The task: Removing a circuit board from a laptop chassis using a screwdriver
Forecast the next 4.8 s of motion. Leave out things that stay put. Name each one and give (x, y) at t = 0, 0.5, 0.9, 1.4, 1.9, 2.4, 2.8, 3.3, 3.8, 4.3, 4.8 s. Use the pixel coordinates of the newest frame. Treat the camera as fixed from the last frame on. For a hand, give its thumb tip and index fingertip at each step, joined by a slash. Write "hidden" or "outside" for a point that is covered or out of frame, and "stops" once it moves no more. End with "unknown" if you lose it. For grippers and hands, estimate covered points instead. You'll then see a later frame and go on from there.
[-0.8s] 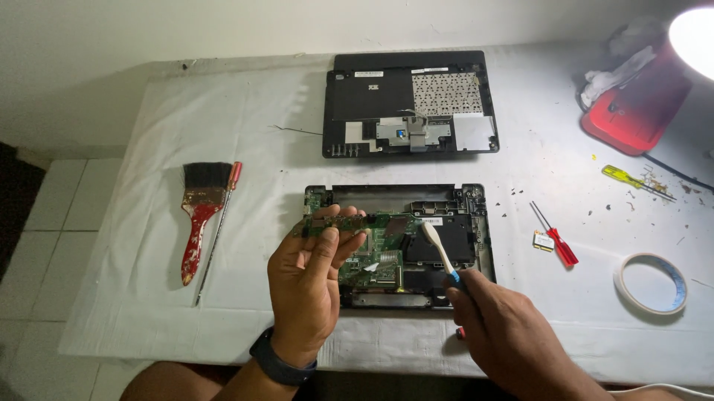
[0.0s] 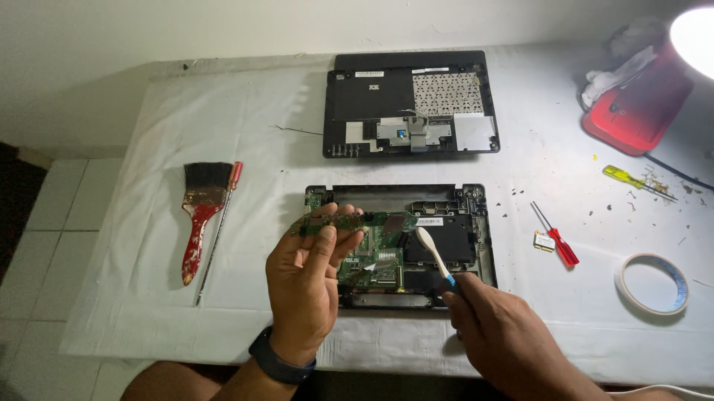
left hand: (330, 232)/(334, 209) (329, 232)/(333, 210) (329, 231)/(333, 209) (330, 232)/(334, 210) (330, 233)/(337, 210) (331, 232)/(335, 210) (329, 230)/(333, 208) (326, 227)/(329, 206) (323, 229)/(324, 208) (319, 228)/(321, 210) (333, 230)/(340, 227)
right hand: (448, 299)/(465, 312) (449, 303)/(461, 314) (448, 303)/(463, 314) (447, 303)/(464, 315) (448, 303)/(464, 315) (447, 303)/(463, 315) (447, 303)/(463, 315) (447, 302)/(462, 313) (452, 296)/(462, 302) (455, 294)/(462, 294) (451, 294)/(454, 293)

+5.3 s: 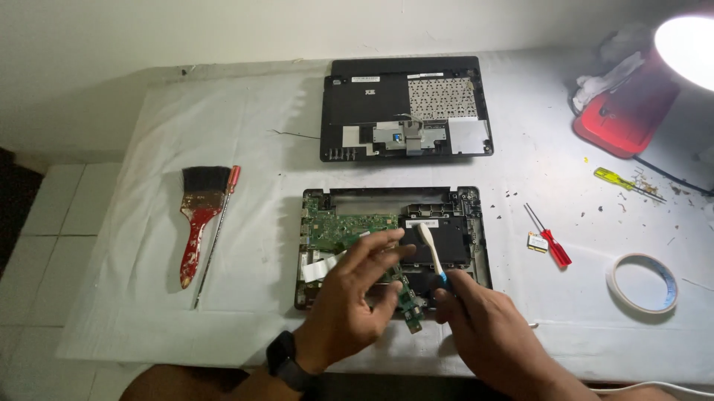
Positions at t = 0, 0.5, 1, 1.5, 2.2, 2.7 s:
small green circuit board with ribbon cable: (396, 278) (387, 269) (385, 266) (380, 269) (404, 250) (399, 244)
left hand: (398, 286)/(413, 251) (401, 311)/(419, 289) (408, 312)/(416, 303) (398, 295)/(412, 270) (391, 291)/(386, 270) (390, 286)/(380, 263)

